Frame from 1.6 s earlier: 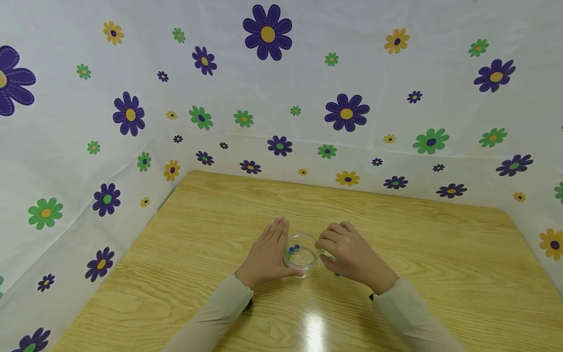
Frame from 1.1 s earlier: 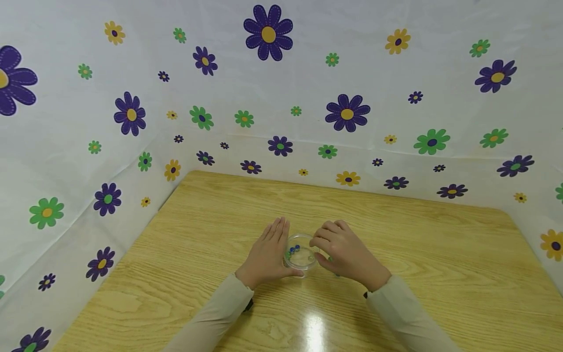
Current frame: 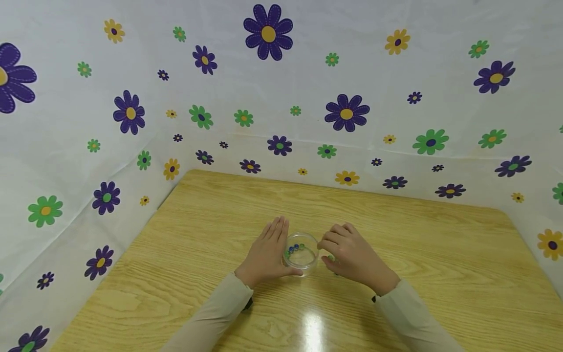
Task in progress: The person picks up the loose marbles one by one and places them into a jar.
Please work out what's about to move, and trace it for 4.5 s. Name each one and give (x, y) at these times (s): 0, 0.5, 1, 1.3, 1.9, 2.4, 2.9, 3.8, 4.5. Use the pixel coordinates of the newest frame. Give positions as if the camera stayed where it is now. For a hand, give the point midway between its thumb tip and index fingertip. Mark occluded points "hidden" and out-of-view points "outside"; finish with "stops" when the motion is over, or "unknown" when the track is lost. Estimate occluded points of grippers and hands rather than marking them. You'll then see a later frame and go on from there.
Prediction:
right hand: (310, 248) (319, 254) (322, 261) (323, 263) (323, 266) (322, 267) (322, 268) stops

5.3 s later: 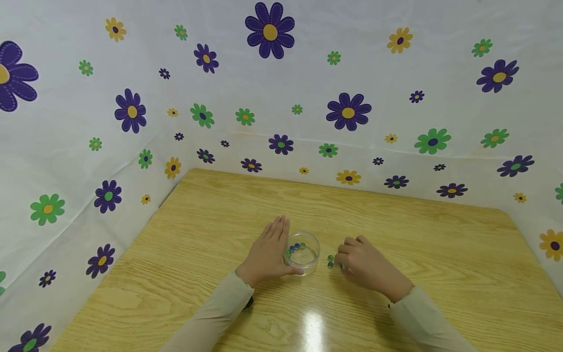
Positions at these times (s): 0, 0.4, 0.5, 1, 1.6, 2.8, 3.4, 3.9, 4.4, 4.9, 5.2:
blue glass marble: (341, 267) (336, 257) (334, 255) (323, 253) (314, 252) (308, 248) stops
right hand: (327, 260) (323, 253) (320, 252) (310, 249) (302, 248) (314, 248) (328, 254) (331, 260) stops

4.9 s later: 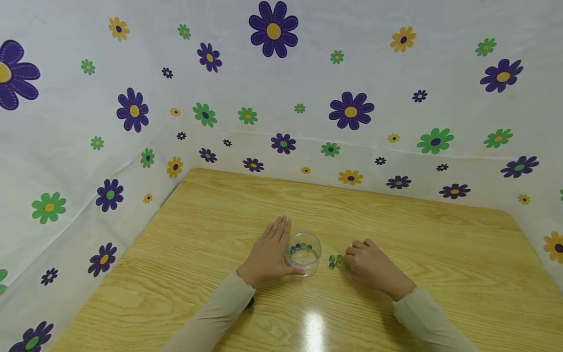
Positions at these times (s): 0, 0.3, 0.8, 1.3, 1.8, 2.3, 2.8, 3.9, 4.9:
green glass marble: (348, 267) (348, 267) (354, 272) (360, 272) (363, 269) (359, 263) (351, 255) (317, 251) (314, 250)
right hand: (335, 263) (336, 264) (340, 269) (345, 268) (348, 266) (342, 257) (336, 249) (305, 246) (302, 245)

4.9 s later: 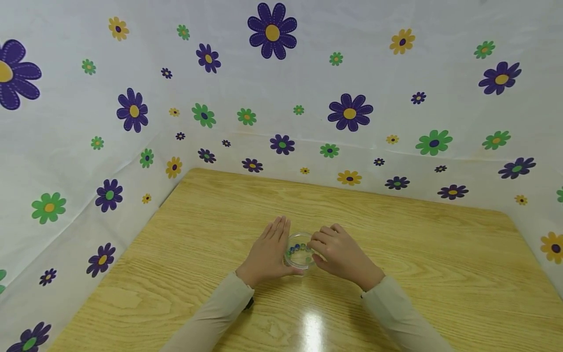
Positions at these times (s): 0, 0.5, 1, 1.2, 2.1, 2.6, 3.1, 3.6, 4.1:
right hand: (301, 246) (304, 246) (312, 246) (319, 247) (332, 255) (332, 256) (331, 257) (333, 258) (339, 262)

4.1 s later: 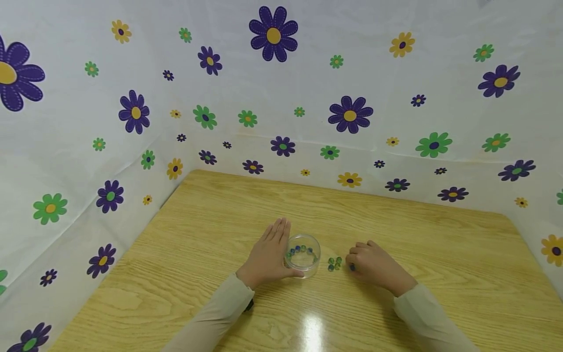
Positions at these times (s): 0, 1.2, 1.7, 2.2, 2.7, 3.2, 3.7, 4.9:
dark blue glass marble: (352, 266) (361, 272) (362, 270) (361, 268) (357, 262) (354, 257) (345, 253) (314, 252)
right hand: (339, 263) (348, 266) (348, 265) (347, 263) (341, 256) (338, 251) (330, 247) (303, 247)

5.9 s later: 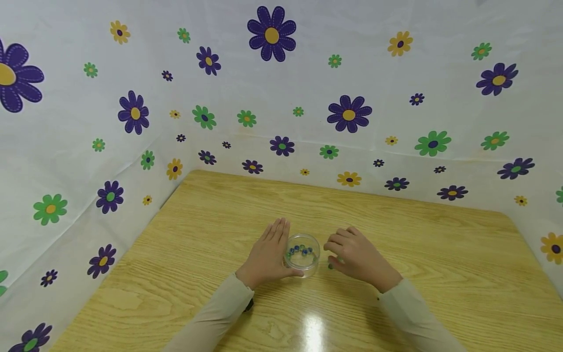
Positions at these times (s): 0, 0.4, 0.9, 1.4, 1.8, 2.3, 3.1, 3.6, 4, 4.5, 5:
light green glass marble: (338, 259) (338, 259) (338, 259) (338, 259) (337, 259) (338, 259) (338, 259) (342, 260) (346, 261) (351, 262) (352, 258)
right hand: (315, 249) (324, 251) (328, 253) (328, 254) (327, 253) (327, 254) (328, 255) (332, 258) (336, 259) (340, 259) (338, 253)

